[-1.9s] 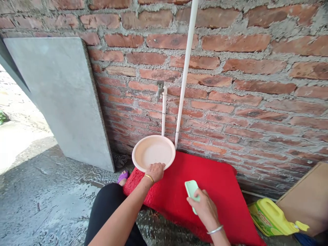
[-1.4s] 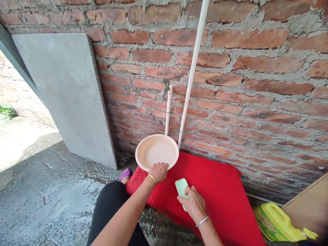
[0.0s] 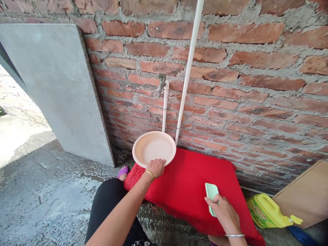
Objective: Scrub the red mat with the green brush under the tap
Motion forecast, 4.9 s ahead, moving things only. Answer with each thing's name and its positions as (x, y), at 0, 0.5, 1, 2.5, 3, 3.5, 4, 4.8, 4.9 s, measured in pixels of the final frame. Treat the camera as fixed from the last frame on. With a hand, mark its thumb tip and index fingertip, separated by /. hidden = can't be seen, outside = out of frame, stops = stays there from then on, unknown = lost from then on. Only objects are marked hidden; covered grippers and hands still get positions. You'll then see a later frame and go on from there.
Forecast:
light green scrub brush: (213, 196) (171, 178) (230, 186) (187, 166) (187, 163) (181, 155) (220, 161) (184, 149) (180, 150)
right hand: (209, 197)/(212, 206) (170, 185)/(171, 180) (226, 184)/(230, 186) (185, 170)/(185, 167) (187, 170)/(187, 164) (180, 160)/(181, 155) (216, 162)/(219, 160) (182, 152)/(183, 150) (179, 154)/(180, 152)

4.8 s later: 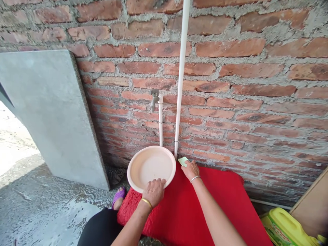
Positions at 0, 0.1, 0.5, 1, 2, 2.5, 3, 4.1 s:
light green scrub brush: (184, 163) (181, 164) (216, 176) (230, 187) (245, 200) (247, 203) (186, 182) (191, 182)
right hand: (183, 166)/(183, 164) (180, 169)/(180, 166) (214, 180)/(216, 176) (228, 189)/(229, 186) (241, 202)/(242, 199) (246, 206)/(247, 204) (183, 186)/(184, 183) (185, 185)/(190, 184)

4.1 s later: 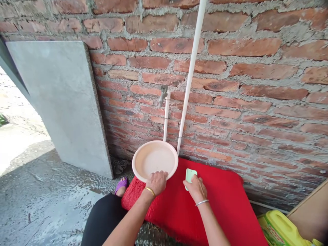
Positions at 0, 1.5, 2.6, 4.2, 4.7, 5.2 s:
light green scrub brush: (191, 178) (189, 193) (224, 212) (221, 209) (230, 223) (212, 218)
right hand: (186, 180)/(190, 180) (188, 202)/(190, 197) (222, 219)/(222, 215) (222, 218)/(220, 211) (231, 233)/(230, 225) (211, 230)/(210, 223)

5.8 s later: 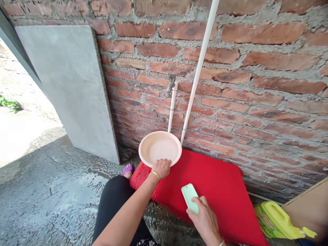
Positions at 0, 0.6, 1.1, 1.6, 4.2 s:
light green scrub brush: (191, 199) (188, 187) (194, 188) hidden (187, 153)
left hand: (167, 165)/(169, 164) (167, 165)/(169, 163) (189, 182)/(188, 178) unknown
right hand: (190, 208)/(188, 200) (187, 195)/(187, 190) (190, 193)/(193, 193) (218, 186)/(217, 183) (226, 193)/(231, 191)

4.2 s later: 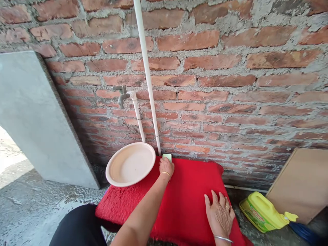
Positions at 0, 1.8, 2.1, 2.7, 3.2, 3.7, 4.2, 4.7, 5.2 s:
light green scrub brush: (167, 161) (170, 177) (175, 184) (186, 199) (180, 202) (166, 203) (165, 184) (175, 190) (168, 184)
left hand: (170, 163)/(166, 160) (173, 186)/(171, 174) unknown

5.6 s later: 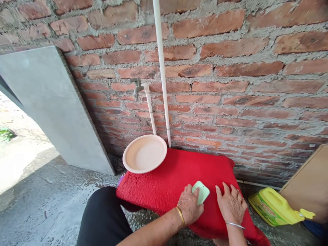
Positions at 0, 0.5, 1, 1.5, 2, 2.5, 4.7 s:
light green scrub brush: (199, 193) (198, 179) (198, 171) (196, 165) (159, 181) (183, 205) (178, 185)
left hand: (198, 202)/(195, 184) (200, 190)/(197, 175) (200, 180)/(196, 168) (201, 174)/(197, 163) (161, 187)/(161, 177) (178, 218)/(179, 196) unknown
right hand: (219, 187)/(224, 183) (220, 188)/(224, 184) (218, 187)/(224, 183) (218, 187)/(223, 184) (219, 186)/(224, 184) (219, 187)/(224, 183) (187, 194)/(178, 186)

